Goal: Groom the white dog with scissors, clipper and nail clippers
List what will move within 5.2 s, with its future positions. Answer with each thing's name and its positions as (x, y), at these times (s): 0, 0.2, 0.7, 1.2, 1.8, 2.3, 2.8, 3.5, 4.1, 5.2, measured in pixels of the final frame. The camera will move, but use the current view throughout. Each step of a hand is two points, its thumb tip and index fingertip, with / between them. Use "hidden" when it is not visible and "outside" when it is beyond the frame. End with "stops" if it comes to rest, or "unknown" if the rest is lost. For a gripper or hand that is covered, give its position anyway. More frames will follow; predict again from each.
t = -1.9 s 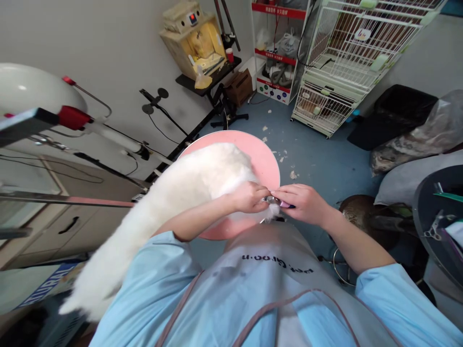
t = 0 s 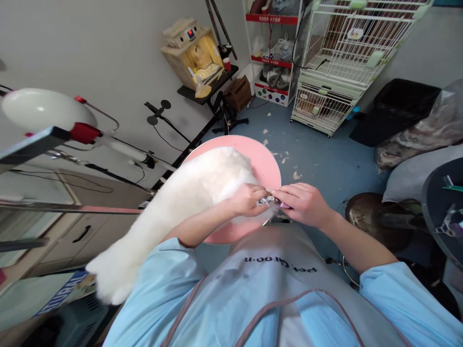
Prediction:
pink and blue nail clippers: (280, 203) (280, 204) (286, 195) (275, 198) (282, 189) (276, 191) (280, 193) (277, 194) (274, 193) (282, 196)
fluffy white dog: (184, 195) (185, 195) (184, 192) (187, 188) (189, 186) (192, 184) (193, 186) (196, 184) (196, 186) (205, 175)
left hand: (269, 203)/(269, 199) (269, 202)/(270, 199) (265, 200)/(268, 196) (260, 195)/(264, 193) (261, 200)/(261, 195) (262, 202)/(261, 203) (264, 202)/(263, 198) (266, 203)/(263, 199) (254, 191)/(259, 189) (270, 196)/(269, 199)
right hand: (282, 200)/(270, 195) (282, 201)/(269, 196) (282, 192)/(275, 185) (274, 196)/(267, 187) (273, 190)/(273, 182) (265, 196)/(268, 187) (265, 192)/(268, 189) (263, 196)/(268, 191) (258, 192)/(264, 189) (269, 196)/(276, 195)

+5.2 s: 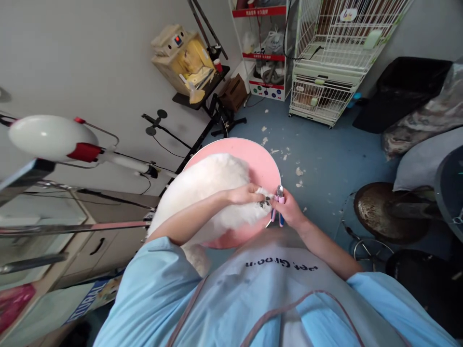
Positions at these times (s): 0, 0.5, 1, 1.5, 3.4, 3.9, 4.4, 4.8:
pink and blue nail clippers: (280, 200) (276, 186) (276, 198) (277, 198) (256, 222) (227, 206) (210, 222) (206, 230)
fluffy white dog: (199, 185) (197, 187) (191, 189) (191, 189) (192, 192) (182, 195) (150, 212) (146, 217)
left hand: (267, 201)/(267, 204) (267, 202)/(263, 202) (265, 201)/(262, 202) (265, 201)/(261, 202) (222, 202)/(228, 209) (222, 198)/(223, 203) (195, 244)/(195, 240) (191, 236)/(192, 236)
right hand: (267, 200)/(274, 199) (269, 190)/(270, 186) (276, 196)/(263, 189) (276, 197)/(264, 189) (247, 230)/(252, 222) (221, 214)/(223, 207) (199, 229)/(204, 220) (194, 232)/(199, 224)

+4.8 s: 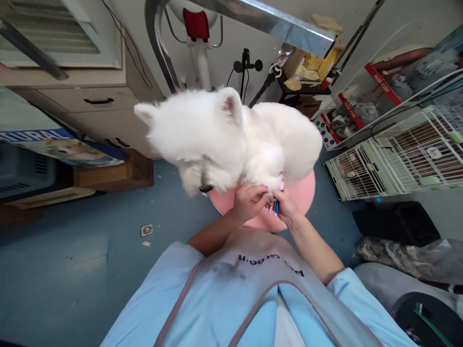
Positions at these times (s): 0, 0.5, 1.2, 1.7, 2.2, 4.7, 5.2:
pink and blue nail clippers: (278, 200) (281, 192) (309, 204) (314, 214) (317, 218) (337, 191) (336, 212)
fluffy white dog: (242, 143) (253, 140) (279, 131) (285, 128) (293, 127) (266, 137) (267, 142)
right hand: (267, 192)/(269, 188) (275, 178)/(277, 178) (308, 189)/(310, 198) (313, 196)/(314, 204) (321, 202)/(318, 208) (331, 196)/(332, 183) (324, 213)/(328, 201)

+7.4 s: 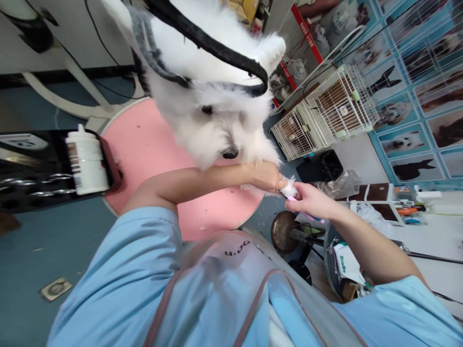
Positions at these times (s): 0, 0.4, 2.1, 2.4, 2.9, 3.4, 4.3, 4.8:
pink and blue nail clippers: (292, 198) (293, 203) (289, 236) (304, 236) (313, 224) (303, 234) (321, 241) (311, 240)
fluffy white dog: (221, 111) (230, 111) (280, 177) (292, 179) (296, 170) (291, 166) (305, 178) (306, 174)
left hand: (277, 192)/(277, 186) (278, 190)/(279, 182) (270, 213)/(262, 205) (285, 240)/(286, 221) (291, 237)/(281, 220) (291, 235)/(281, 221) (302, 240)/(293, 225) (302, 242)/(294, 231)
right hand: (286, 206)/(287, 200) (289, 210)/(288, 201) (283, 233)/(278, 228) (301, 235)/(293, 230) (305, 225)/(305, 221) (305, 231)/(302, 219) (316, 236)/(322, 222) (312, 236)/(310, 222)

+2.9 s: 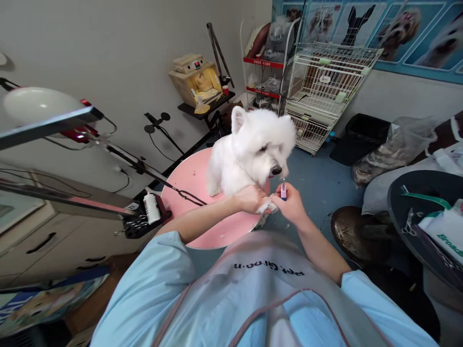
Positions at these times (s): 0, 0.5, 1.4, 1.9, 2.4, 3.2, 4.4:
pink and blue nail clippers: (284, 192) (272, 204) (280, 202) (268, 204) (279, 197) (268, 201) (266, 193)
fluffy white dog: (247, 156) (241, 155) (243, 157) (239, 155) (238, 153) (239, 154) (232, 155)
left hand: (272, 213)/(265, 203) (267, 211)/(263, 203) (263, 207)/(261, 200) (262, 209)/(260, 204) (260, 207)/(255, 204) (253, 204)/(249, 204) (245, 199)/(250, 197)
right hand: (273, 196)/(275, 193) (275, 201)/(264, 191) (277, 199)/(270, 184) (271, 201)/(259, 188) (276, 197)/(268, 183) (267, 199)/(257, 184) (249, 195)/(256, 183)

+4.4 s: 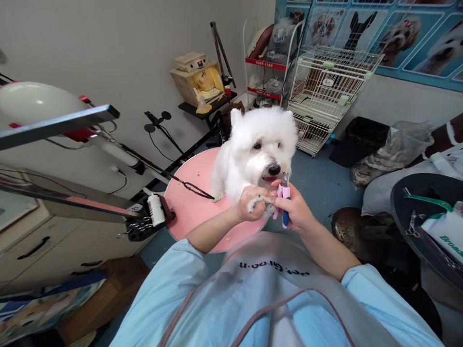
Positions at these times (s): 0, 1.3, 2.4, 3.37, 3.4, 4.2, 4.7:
pink and blue nail clippers: (285, 197) (278, 206) (288, 207) (280, 201) (280, 201) (284, 203) (289, 205)
left hand: (266, 203)/(269, 200) (263, 204)/(267, 205) (261, 196)/(265, 194) (265, 186)/(266, 185) stops
right hand: (268, 198)/(273, 186) (275, 206)/(268, 191) (278, 203)/(276, 190) (281, 199)/(276, 186) (281, 199)/(276, 186) (280, 201)/(275, 188) (275, 202)/(276, 194)

